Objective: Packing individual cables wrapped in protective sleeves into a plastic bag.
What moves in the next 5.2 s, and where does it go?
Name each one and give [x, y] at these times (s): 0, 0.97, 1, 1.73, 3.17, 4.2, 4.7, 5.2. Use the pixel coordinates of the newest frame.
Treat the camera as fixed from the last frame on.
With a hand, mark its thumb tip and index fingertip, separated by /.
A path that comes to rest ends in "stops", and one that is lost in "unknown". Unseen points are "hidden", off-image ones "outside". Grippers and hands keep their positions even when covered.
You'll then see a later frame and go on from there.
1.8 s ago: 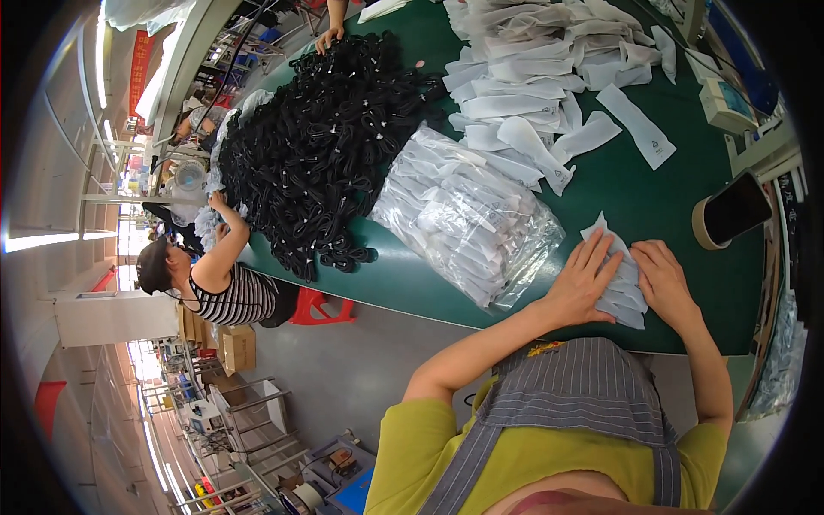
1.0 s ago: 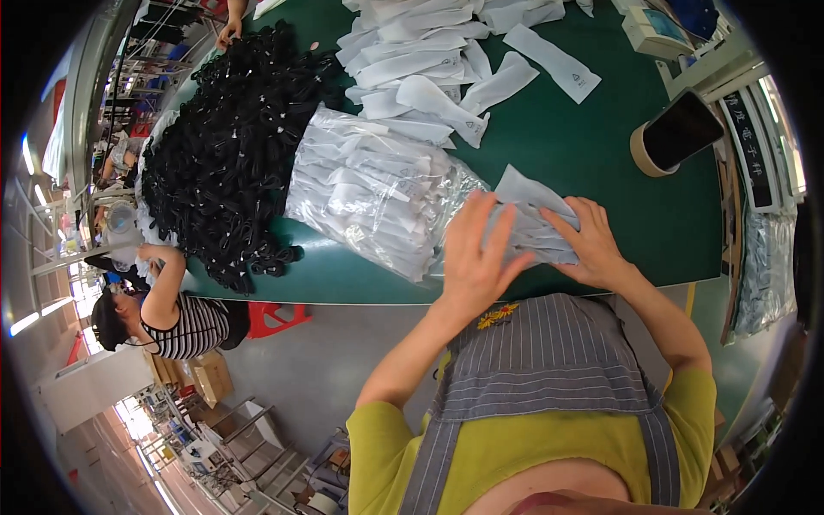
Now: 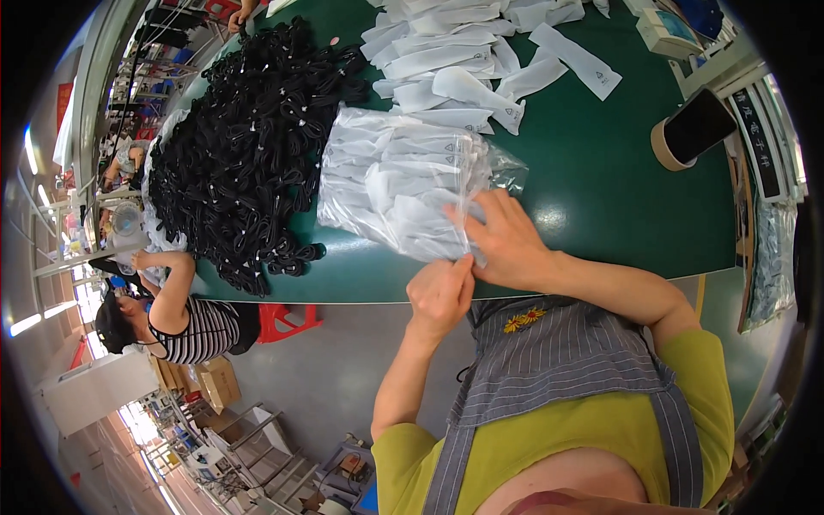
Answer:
bunch of cables in white sleeves: [425, 216] [425, 233] [425, 232] [421, 242] hidden hidden hidden hidden
clear plastic bag full of sleeved cables: [406, 180] [407, 201] [408, 200] [404, 206] [392, 211] [389, 220] [379, 225] [418, 232]
left hand: [465, 266]/[469, 255] [469, 275]/[479, 248] [471, 276]/[484, 249] [383, 232]/[375, 205] [459, 302]/[472, 298] [447, 296]/[466, 305] [430, 306]/[449, 307] [468, 201]/[510, 201]
right hand: [470, 256]/[446, 207] [486, 265]/[472, 222] [486, 265]/[472, 224] [458, 259]/[472, 240] [449, 259]/[449, 264] [470, 224]/[456, 214] [411, 279]/[426, 290] [524, 431]/[547, 374]

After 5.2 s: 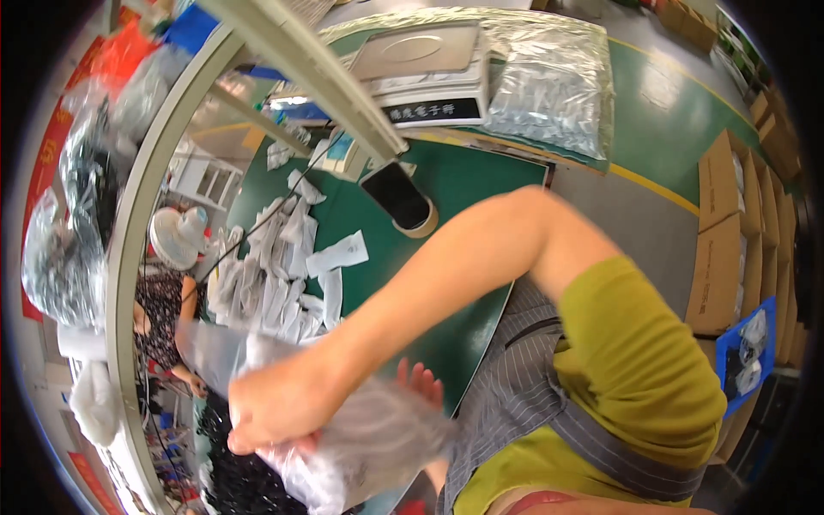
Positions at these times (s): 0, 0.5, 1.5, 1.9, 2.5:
clear plastic bag full of sleeved cables: [341, 431] [528, 70] [546, 90] [546, 84] [549, 92]
left hand: [378, 386]/[397, 361] [502, 85]/[510, 84] [484, 120]/[472, 107] [492, 117]/[474, 100] [496, 111]/[484, 93]
right hand: [233, 446]/[288, 446] outside [551, 27]/[552, 31] [556, 23]/[566, 32] [577, 44]/[568, 38]

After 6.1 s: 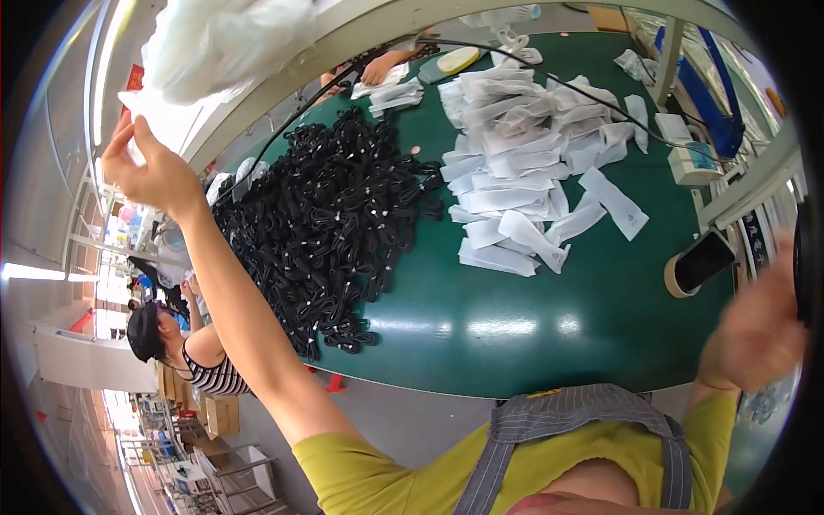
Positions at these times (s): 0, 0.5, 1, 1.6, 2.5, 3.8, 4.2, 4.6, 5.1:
crumpled clear plastic bag: [144, 118] [498, 296] [529, 298] [527, 314] [554, 339] [539, 342] [500, 378] [522, 370] [471, 333]
left hand: [154, 112]/[142, 117] [534, 344]/[530, 330] [565, 332]/[558, 308] [554, 322]/[555, 324] [532, 322]/[532, 322] [497, 332]/[503, 330] [519, 397]/[516, 396] [495, 380]/[496, 367] [570, 329]/[581, 319]
right hand: [735, 311]/[744, 278] [544, 298]/[523, 294] [599, 333]/[592, 305] [573, 313]/[570, 299] [603, 316]/[608, 312] [593, 425]/[581, 416] [493, 364]/[490, 355] [613, 434]/[613, 439] [595, 179]/[597, 166]

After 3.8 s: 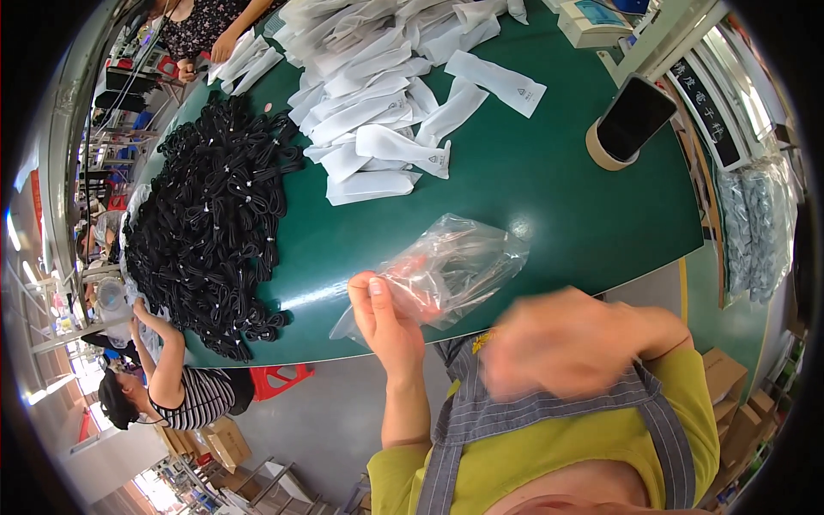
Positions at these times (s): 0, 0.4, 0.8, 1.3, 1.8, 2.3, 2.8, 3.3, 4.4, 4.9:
crumpled clear plastic bag: [438, 273] [419, 323] [439, 307] [351, 285] stops
cable in white sleeve: [403, 149] [403, 149] [403, 149] [403, 149] [416, 159] [472, 242] [460, 248] [465, 249] hidden hidden
cable in white sleeve: [496, 82] [496, 82] [496, 82] [505, 82] [495, 120] [487, 175] [444, 215] [469, 234] hidden hidden
cable in white sleeve: [452, 112] [452, 112] [452, 112] [452, 112] [454, 104] [480, 149] [465, 165] [465, 165] hidden hidden
left hand: [372, 279]/[381, 274] [431, 347]/[426, 347] [409, 330]/[406, 314] [482, 243]/[489, 228] [382, 163]/[381, 138] [431, 261]/[430, 251] [469, 259]/[478, 236] [475, 260]/[472, 241] [470, 274]/[445, 241] [468, 278]/[434, 225]
right hand: [528, 368]/[502, 364] [411, 309]/[408, 298] [536, 402]/[531, 417] [466, 70]/[465, 57] [441, 136]/[434, 128] [434, 174]/[442, 161] [452, 204]/[444, 184] [497, 236]/[478, 221] [458, 219]/[442, 217] [465, 197]/[440, 198]

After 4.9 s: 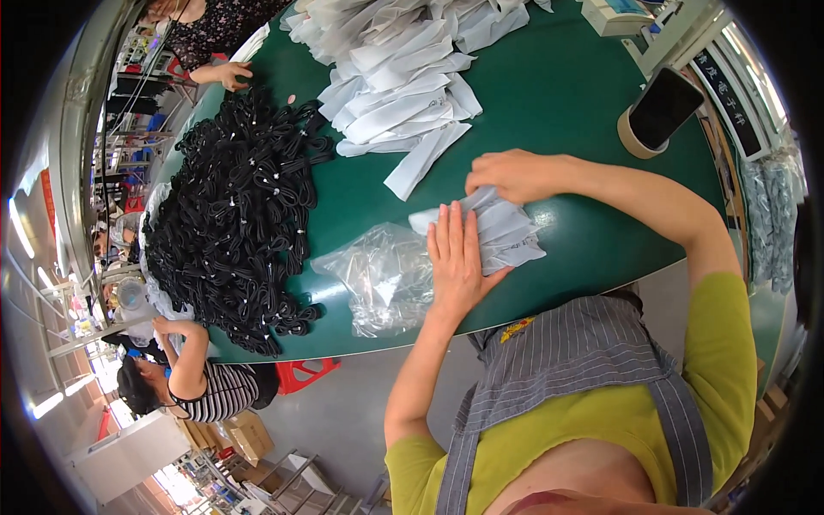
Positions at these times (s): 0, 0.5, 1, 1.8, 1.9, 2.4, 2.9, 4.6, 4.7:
crumpled clear plastic bag: [381, 278] [381, 278] [381, 278] [381, 278] [381, 278] [381, 278] [240, 73] [375, 258] [377, 255]
bunch of cables in white sleeves: [487, 232] [489, 202] [523, 213] [538, 212] [535, 207] [535, 206] [536, 214] [346, 226] [346, 224]
left hand: [504, 267]/[472, 213] [513, 228]/[466, 191] [469, 214]/[464, 189] [288, 74]/[279, 66] [276, 84]/[266, 79] [267, 81]/[254, 71] [271, 98]/[267, 87] [382, 315]/[399, 296] [375, 317]/[393, 297]
right hand: [501, 185]/[475, 186] [543, 252]/[540, 223] [515, 242]/[514, 171] [530, 246]/[519, 189] [526, 247]/[515, 190] [534, 251]/[516, 185] [533, 248]/[513, 189] [342, 249]/[327, 214] [345, 254]/[329, 219]

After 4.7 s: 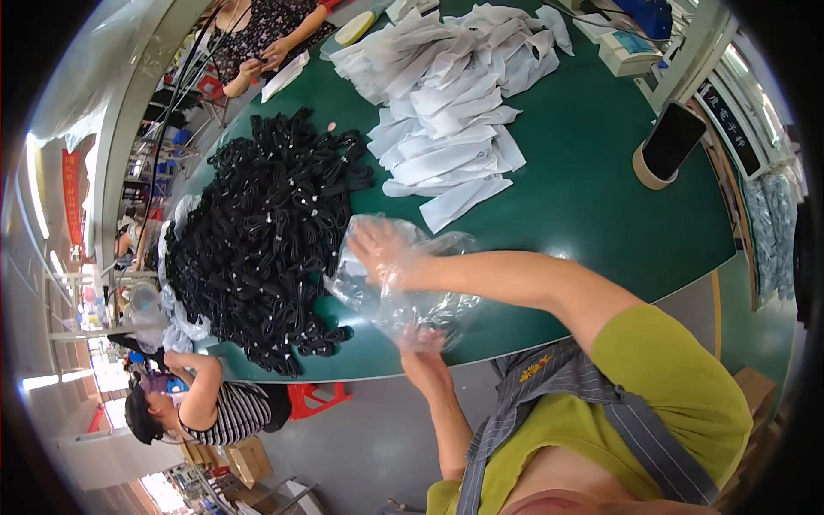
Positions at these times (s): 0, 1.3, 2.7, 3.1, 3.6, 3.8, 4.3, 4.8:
crumpled clear plastic bag: [406, 283] [395, 254] stops
bunch of cables in white sleeves: hidden [413, 12] [554, 238] [561, 280] [564, 291] [567, 286] [561, 281] [569, 272]
left hand: [400, 343]/[419, 324] [523, 289]/[526, 278] [560, 303]/[570, 279] [568, 310]/[577, 291] [575, 314]/[575, 283] [580, 312]/[578, 276] [574, 317]/[577, 275] [582, 303]/[566, 254]
right hand: [372, 281]/[359, 247] [423, 25]/[418, 16] [595, 253]/[594, 236] [599, 278]/[591, 265] [591, 253]/[579, 240] [584, 226]/[570, 216] [581, 254]/[566, 239] [552, 206]/[541, 200]

